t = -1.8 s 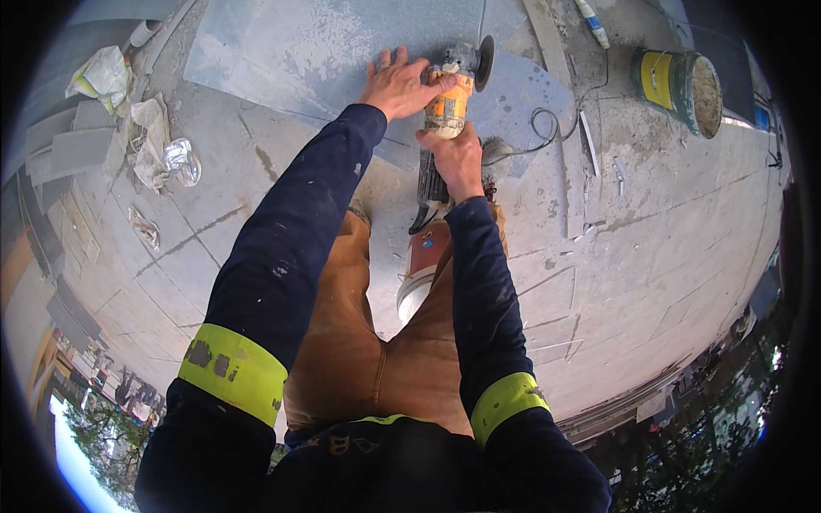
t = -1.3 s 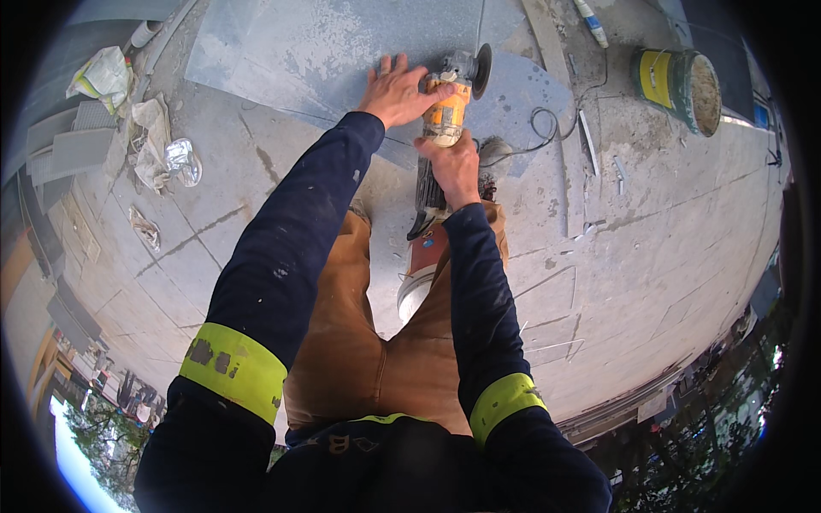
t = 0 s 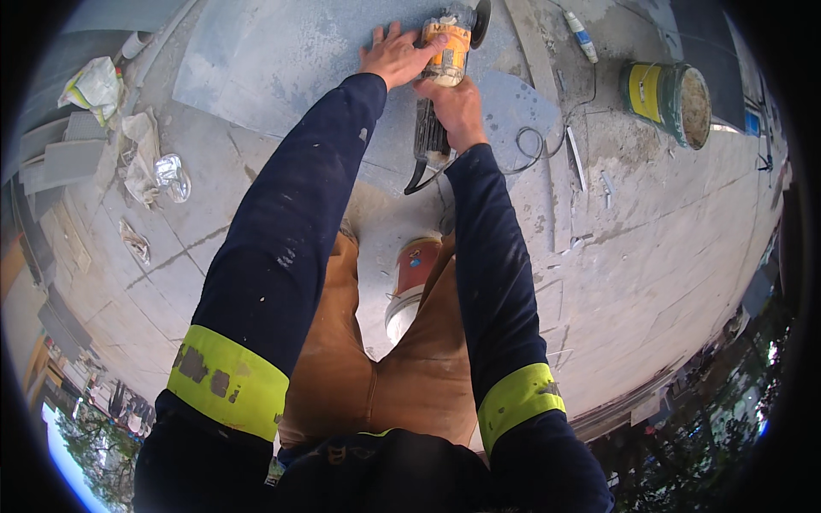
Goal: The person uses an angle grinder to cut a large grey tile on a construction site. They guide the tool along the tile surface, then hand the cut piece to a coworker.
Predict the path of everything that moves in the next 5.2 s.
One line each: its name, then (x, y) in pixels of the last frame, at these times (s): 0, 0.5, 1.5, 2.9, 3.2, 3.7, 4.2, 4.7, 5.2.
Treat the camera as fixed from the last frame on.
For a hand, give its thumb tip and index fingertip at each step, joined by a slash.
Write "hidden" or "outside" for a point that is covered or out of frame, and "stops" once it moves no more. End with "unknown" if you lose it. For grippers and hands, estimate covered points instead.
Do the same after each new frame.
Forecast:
orange angle grinder: (444, 69) (448, 44) (446, 53) (444, 64) (441, 84) (443, 66) (444, 71) (443, 73) (443, 64)
left hand: (446, 46)/(418, 35) (442, 40)/(417, 44) (446, 25)/(399, 34) (446, 34)/(399, 42) (440, 53)/(397, 49) (444, 37)/(397, 47) (448, 42)/(399, 53) (449, 45)/(397, 55) (447, 38)/(404, 50)
right hand: (419, 86)/(434, 81) (428, 58)/(433, 57) (422, 71)/(432, 66) (420, 81)/(430, 76) (414, 100)/(431, 101) (417, 83)/(429, 83) (420, 90)/(430, 85) (419, 92)/(431, 87) (419, 82)/(429, 79)

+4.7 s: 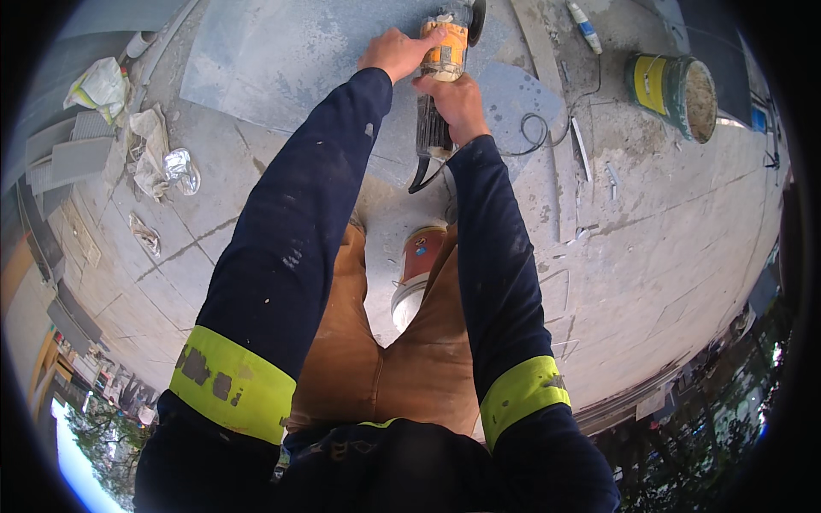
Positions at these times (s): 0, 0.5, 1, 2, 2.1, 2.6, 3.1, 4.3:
orange angle grinder: (443, 65) (442, 57) (439, 78) (439, 84) (440, 80) (441, 61) (436, 90) (438, 87)
left hand: (447, 38)/(398, 49) (445, 32)/(404, 44) (441, 52)/(393, 52) (441, 54)/(393, 55) (440, 51)/(395, 55) (447, 33)/(406, 52) (441, 59)/(392, 58) (443, 57)/(396, 61)
right hand: (419, 85)/(431, 79) (418, 75)/(429, 72) (415, 99)/(429, 94) (415, 104)/(428, 98) (414, 100)/(428, 96) (418, 80)/(428, 76) (411, 108)/(432, 107) (412, 105)/(429, 103)

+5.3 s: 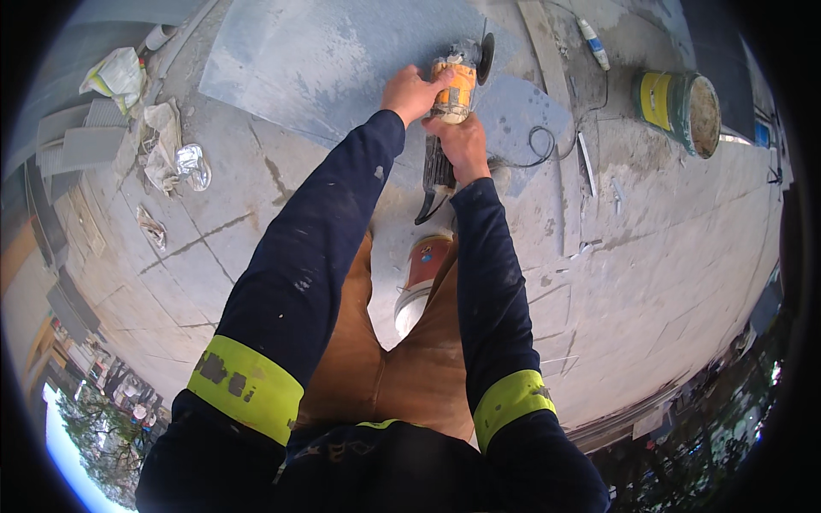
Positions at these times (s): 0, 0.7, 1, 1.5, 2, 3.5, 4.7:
orange angle grinder: (450, 105) (457, 86) (460, 107) (460, 90) (459, 100) (454, 118) (456, 119)
left hand: (458, 74)/(411, 75) (464, 57)/(422, 73) (466, 78)/(417, 77) (465, 64)/(431, 72) (468, 71)/(422, 73) (458, 87)/(421, 80) (457, 86)/(427, 78)
right hand: (429, 123)/(444, 117) (432, 103)/(441, 97) (435, 122)/(446, 114) (436, 107)/(443, 99) (436, 116)/(442, 108) (431, 136)/(441, 129) (432, 135)/(441, 127)

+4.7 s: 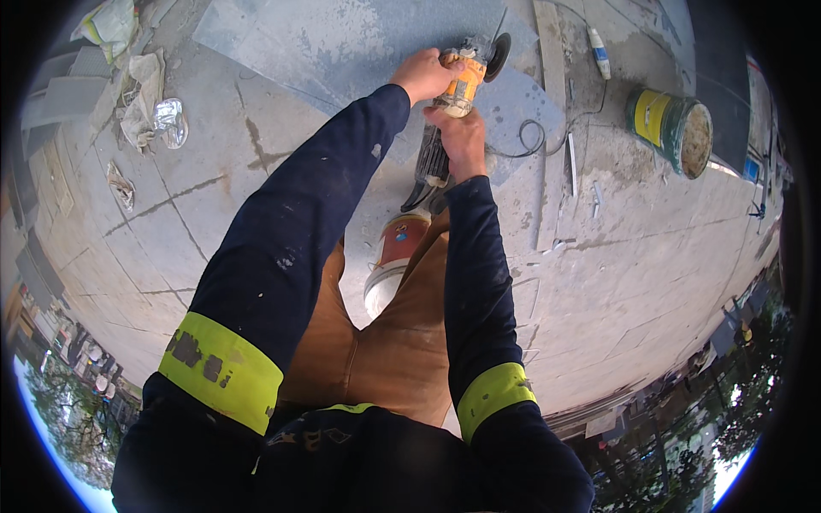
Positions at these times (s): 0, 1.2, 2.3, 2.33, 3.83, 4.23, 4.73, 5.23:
orange angle grinder: (457, 99) (456, 102) (455, 95) (453, 101) (450, 108) (447, 118) (453, 97) (452, 95)
left hand: (465, 67)/(433, 54) (465, 69)/(441, 54) (462, 67)/(437, 45) (461, 70)/(436, 49) (457, 79)/(437, 54) (453, 89)/(437, 61) (460, 70)/(439, 46) (460, 67)/(439, 42)
right hand: (431, 110)/(440, 104) (430, 114)/(441, 107) (429, 110)/(438, 102) (428, 114)/(438, 106) (425, 121)/(438, 113) (421, 131)/(436, 127) (429, 110)/(439, 101) (427, 109)/(437, 101)

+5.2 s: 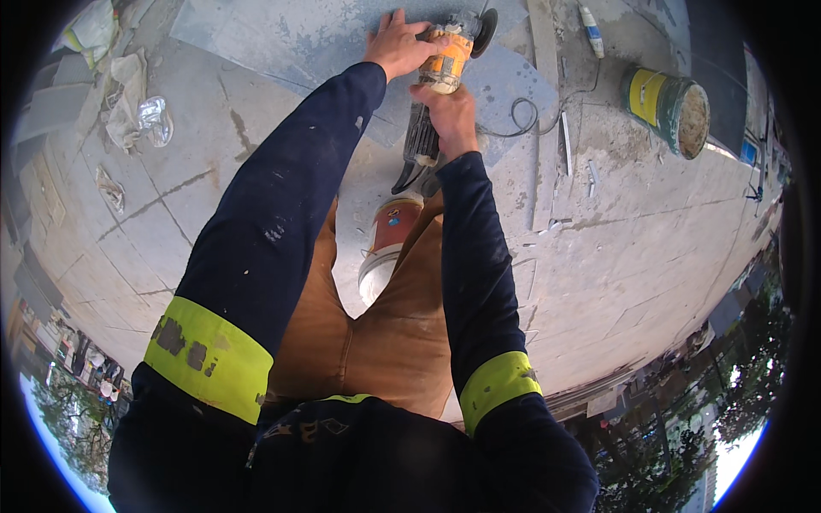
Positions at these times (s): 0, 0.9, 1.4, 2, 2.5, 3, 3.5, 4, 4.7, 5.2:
orange angle grinder: (441, 74) (442, 79) (443, 76) (437, 94) (434, 109) (433, 108) (435, 99) (440, 80) stops
right hand: (416, 90)/(426, 82) (415, 94)/(427, 85) (416, 89)/(427, 81) (410, 112)/(426, 102) (405, 124)/(424, 114) (404, 124)/(422, 116) (409, 116)/(425, 106) (416, 95)/(426, 86) (413, 98)/(425, 90) (413, 102)/(426, 93)

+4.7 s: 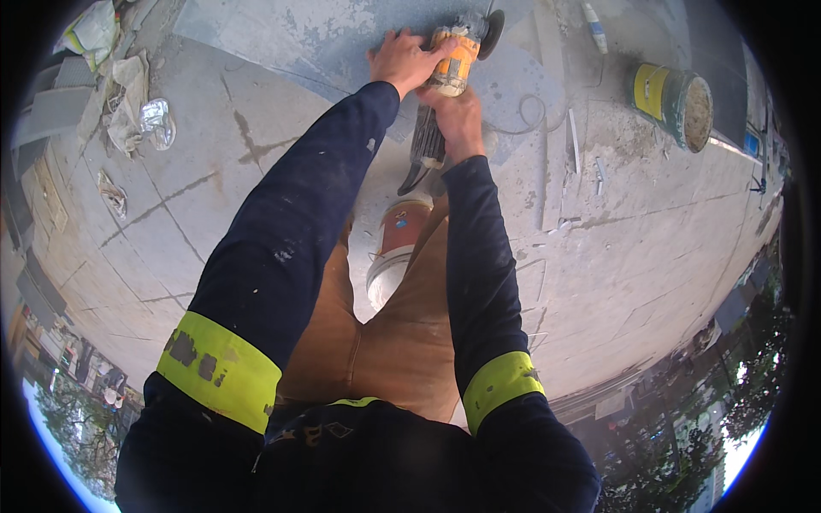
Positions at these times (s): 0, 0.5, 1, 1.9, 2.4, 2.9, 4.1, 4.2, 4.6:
orange angle grinder: (449, 77) (448, 78) (448, 74) (446, 78) (445, 80) (442, 95) (460, 87) (501, 91) (578, 172)
left hand: (458, 49)/(421, 46) (456, 50)/(417, 54) (455, 43)/(414, 55) (453, 49)/(414, 55) (450, 54)/(417, 51) (447, 71)/(410, 52) (417, 67)/(396, 56) (406, 65)/(394, 56) (486, 48)/(482, 35)
right hand: (422, 91)/(433, 83) (421, 95)/(434, 87) (421, 90)/(431, 83) (420, 95)/(431, 88) (420, 95)/(433, 90) (415, 111)/(432, 105) (439, 101)/(453, 90) (481, 101)/(489, 85) (566, 180)/(556, 172)

